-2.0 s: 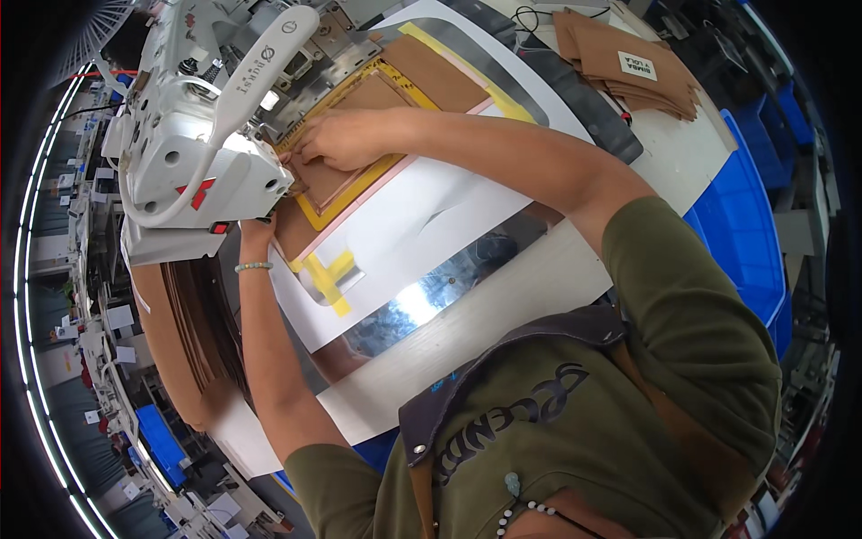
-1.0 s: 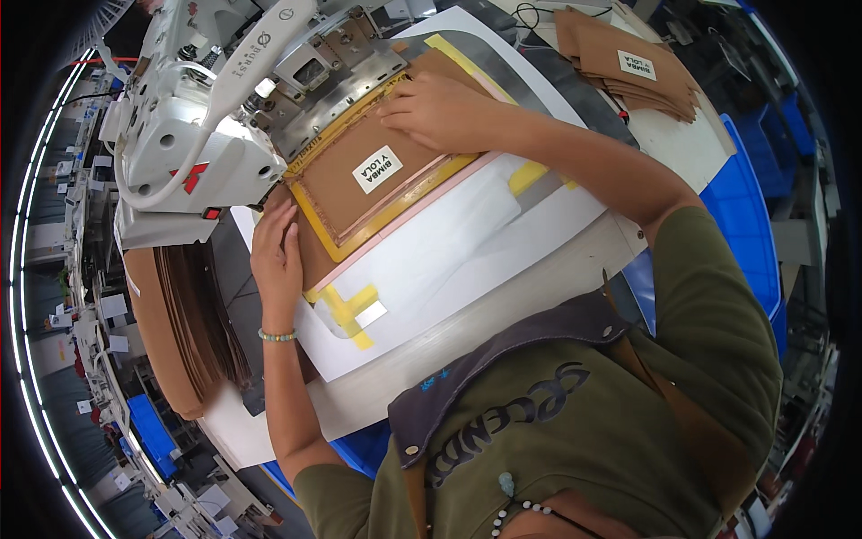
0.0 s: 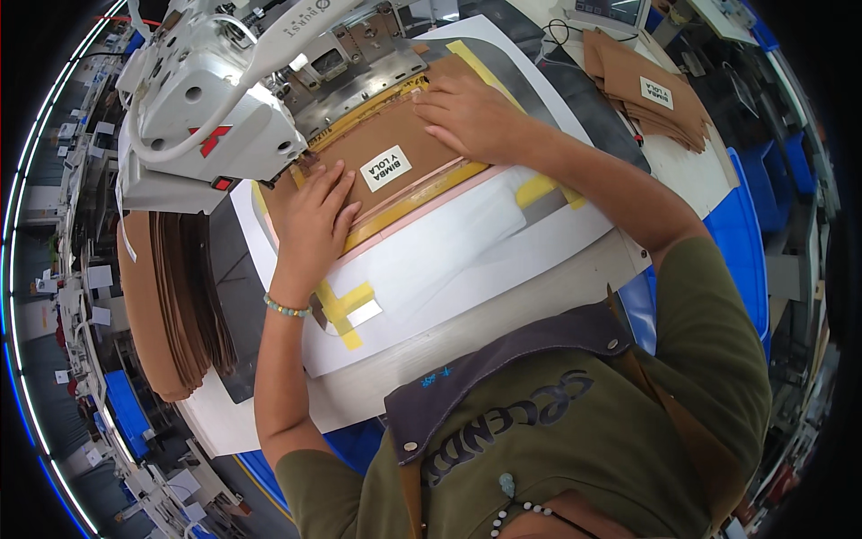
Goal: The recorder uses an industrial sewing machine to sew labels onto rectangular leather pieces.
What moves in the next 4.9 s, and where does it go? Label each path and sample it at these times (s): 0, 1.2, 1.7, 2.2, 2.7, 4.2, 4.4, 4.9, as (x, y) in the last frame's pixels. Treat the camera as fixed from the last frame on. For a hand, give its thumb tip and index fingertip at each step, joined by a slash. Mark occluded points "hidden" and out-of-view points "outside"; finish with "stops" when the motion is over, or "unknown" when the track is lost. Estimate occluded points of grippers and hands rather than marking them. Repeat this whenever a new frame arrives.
brown leather panel with labelled pocket: (377, 159) (326, 189) (301, 205) (306, 207) (298, 201) (294, 167) (294, 166) (283, 182)
sewing template with yellow frame: (411, 216) (370, 241) (344, 249) (345, 251) (340, 248) (322, 197) (321, 196) (371, 168)
left hand: (351, 205)/(350, 172) (350, 203)/(346, 173) (331, 208)/(328, 181) (322, 234)/(326, 205) (333, 257)/(334, 210) (313, 200)/(308, 165) (296, 197)/(291, 173) (216, 206)/(206, 205)
right hand: (431, 130)/(420, 112) (360, 180)/(362, 162) (376, 182)/(364, 160) (373, 254)/(358, 232) (369, 257)/(359, 233) (366, 211)/(360, 192) (365, 214)/(356, 197) (375, 190)/(358, 175)

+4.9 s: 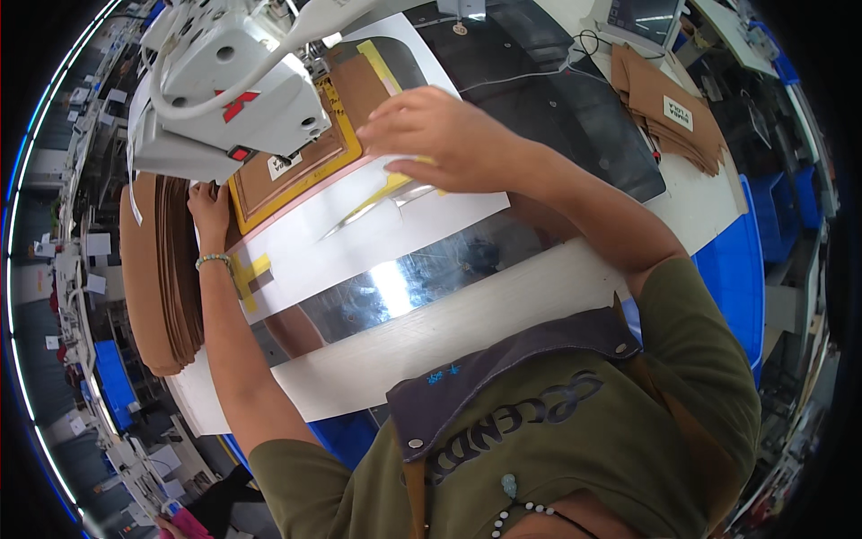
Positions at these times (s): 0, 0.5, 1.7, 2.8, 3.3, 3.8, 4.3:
brown leather panel with labelled pocket: (296, 159) (349, 116) (242, 391) (302, 460) (291, 459) stops
white backing strip: hidden (402, 206) (414, 206) (455, 122) (372, 98) (389, 102) (387, 102)
sewing template with yellow frame: (323, 189) (323, 189) (323, 189) (323, 189) (323, 189) (407, 137) (408, 138)
left hand: (224, 177)/(214, 175) (260, 151)/(248, 156) (244, 465)/(246, 472) (298, 470)/(305, 470) (231, 423)/(217, 432) (336, 209)/(323, 167) (350, 216)/(331, 173)
right hand: (395, 174)/(379, 157) (395, 238)/(384, 213) (430, 221)/(413, 191) (492, 98)/(470, 93) (383, 86)/(372, 86) (385, 118)/(369, 109) (386, 124)/(379, 111)

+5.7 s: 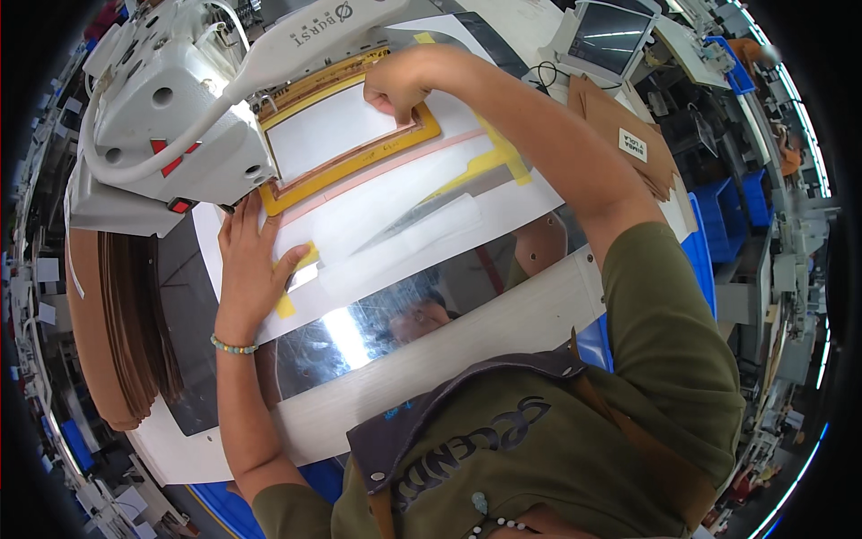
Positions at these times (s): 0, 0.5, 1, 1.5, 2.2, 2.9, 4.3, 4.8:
long brown leather panel: hidden hidden hidden (86, 330) (91, 286) (183, 275) (341, 132) (342, 130)
sewing template with yellow frame: (377, 175) (375, 176) (361, 183) stops
left hand: (301, 247)/(275, 202) (300, 247)/(275, 201) (309, 242)/(277, 203) (101, 287)/(95, 281) (78, 279)/(76, 276) (203, 348)/(199, 328) (252, 258)/(255, 225) (258, 257)/(253, 224)
right hand: (408, 124)/(402, 113) (371, 97)/(380, 102) (306, 154)/(283, 154) (379, 91)/(361, 91) (377, 89)/(360, 92) (287, 239)/(276, 236) (485, 140)/(477, 120) (473, 157)/(469, 125)

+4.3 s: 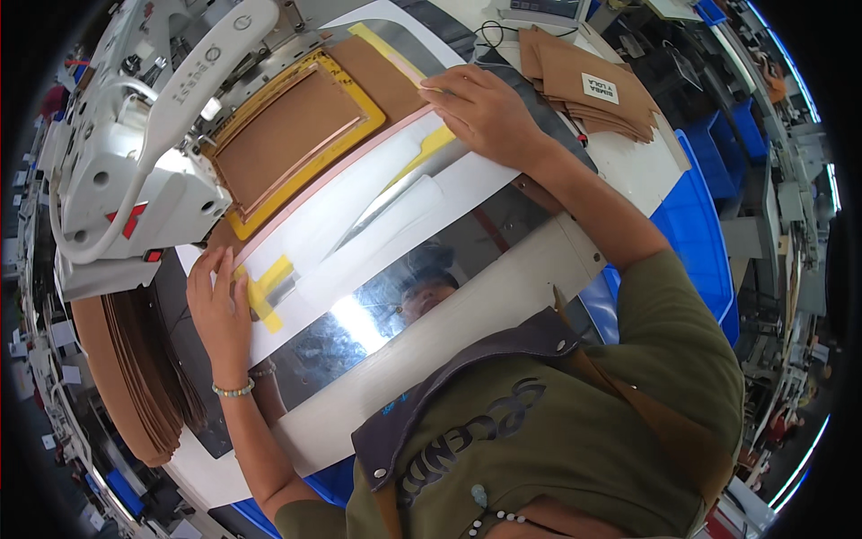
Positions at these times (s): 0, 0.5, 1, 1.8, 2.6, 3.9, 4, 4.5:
long brown leather panel: (294, 141) (295, 139) (297, 135) (298, 136) (285, 158) (324, 127) (313, 125) (323, 119)
small brown leather piece with white label: (590, 84) (590, 84) (590, 84) (590, 84) (325, 92) (301, 139) (286, 143) (295, 140)
left hand: (239, 280)/(234, 249) (244, 278)/(233, 247) (247, 282)/(231, 259) (231, 291)/(221, 257) (198, 272)/(196, 244) (227, 199)/(230, 171) (208, 223)/(209, 201) (230, 198)/(235, 168)
right hand: (439, 115)/(425, 97) (432, 134)/(421, 103) (442, 126)/(430, 100) (519, 47)/(518, 28) (323, 79)/(310, 71) (280, 182)/(261, 204) (280, 175)/(256, 204) (284, 183)/(256, 208)

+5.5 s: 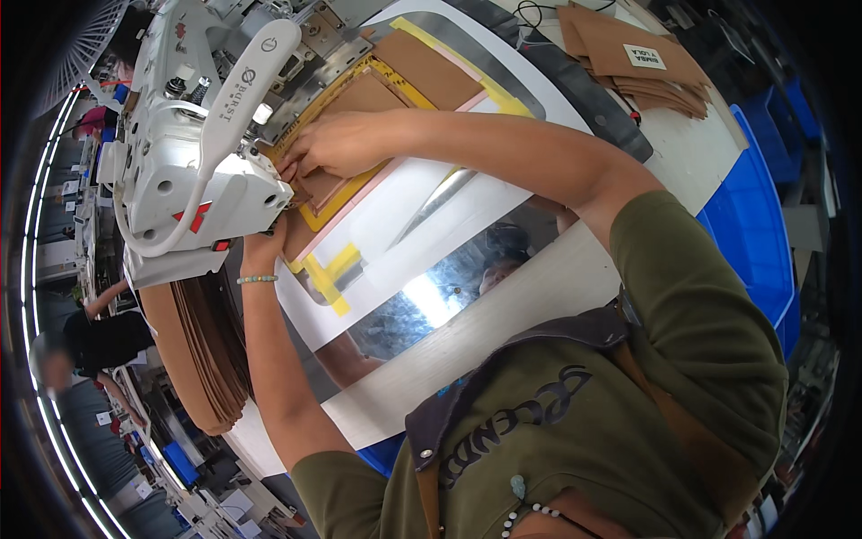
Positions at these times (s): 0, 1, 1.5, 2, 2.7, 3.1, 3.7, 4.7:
long brown leather panel: (377, 105) (388, 157) (388, 179) (387, 181) (355, 199) (332, 218) (314, 239) (302, 250)
small brown leather piece with white label: (350, 135) (378, 181) (379, 189) (376, 190) (349, 210) (328, 225) (308, 245) (298, 256)
sewing template with yellow frame: (388, 182) (419, 230) (418, 232) (417, 232) (396, 245) (379, 262) (360, 281) (345, 294)
left hand: (279, 210)/(285, 182) (270, 246)/(275, 234) (331, 240)/(334, 211) (344, 237)/(339, 202) (356, 239)/(347, 205) (363, 235)/(354, 204) (340, 237)/(329, 209) (350, 300)/(337, 256)
right hand: (331, 175)/(314, 186) (355, 214)/(332, 215) (424, 143)/(408, 129) (423, 145)/(401, 129) (395, 169)/(375, 148) (374, 193)/(365, 172) (351, 219)/(344, 198) (360, 252)/(336, 235)

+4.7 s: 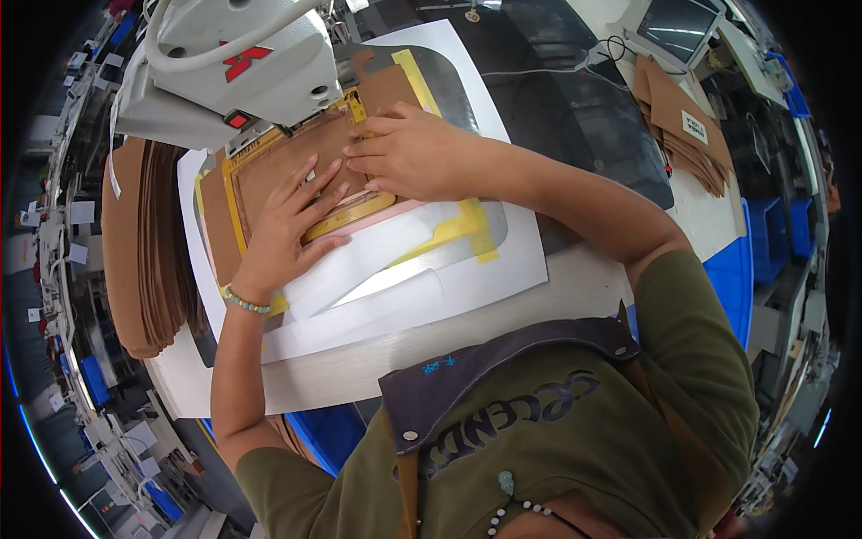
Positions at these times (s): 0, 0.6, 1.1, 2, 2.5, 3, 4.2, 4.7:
long brown leather panel: (310, 168) (304, 161) (302, 144) (300, 133) (318, 116) (357, 94) (230, 400) (287, 446)
small brown leather piece with white label: (307, 171) (298, 165) (291, 147) (283, 135) (298, 117) (352, 87) (240, 415) (288, 455)
white backing strip: hidden hidden hidden hidden (327, 217) (370, 196) (407, 144) (396, 125)
sewing template with yellow frame: (350, 226) (342, 216) (329, 183) (332, 157) (367, 160) stops
left hand: (340, 240)/(345, 187) (339, 229)/(347, 176) (337, 195)/(341, 145) (222, 145)/(219, 141) (220, 137)/(202, 143) (240, 116)/(234, 116) (242, 471)/(242, 471) (284, 476)/(286, 490)
right hand: (373, 192)/(351, 166) (380, 154)/(363, 129) (395, 122)/(385, 111) (399, 120)/(389, 114) (430, 144)/(417, 135) (405, 183)/(396, 165) (453, 124)/(452, 119) (453, 101)/(456, 98)

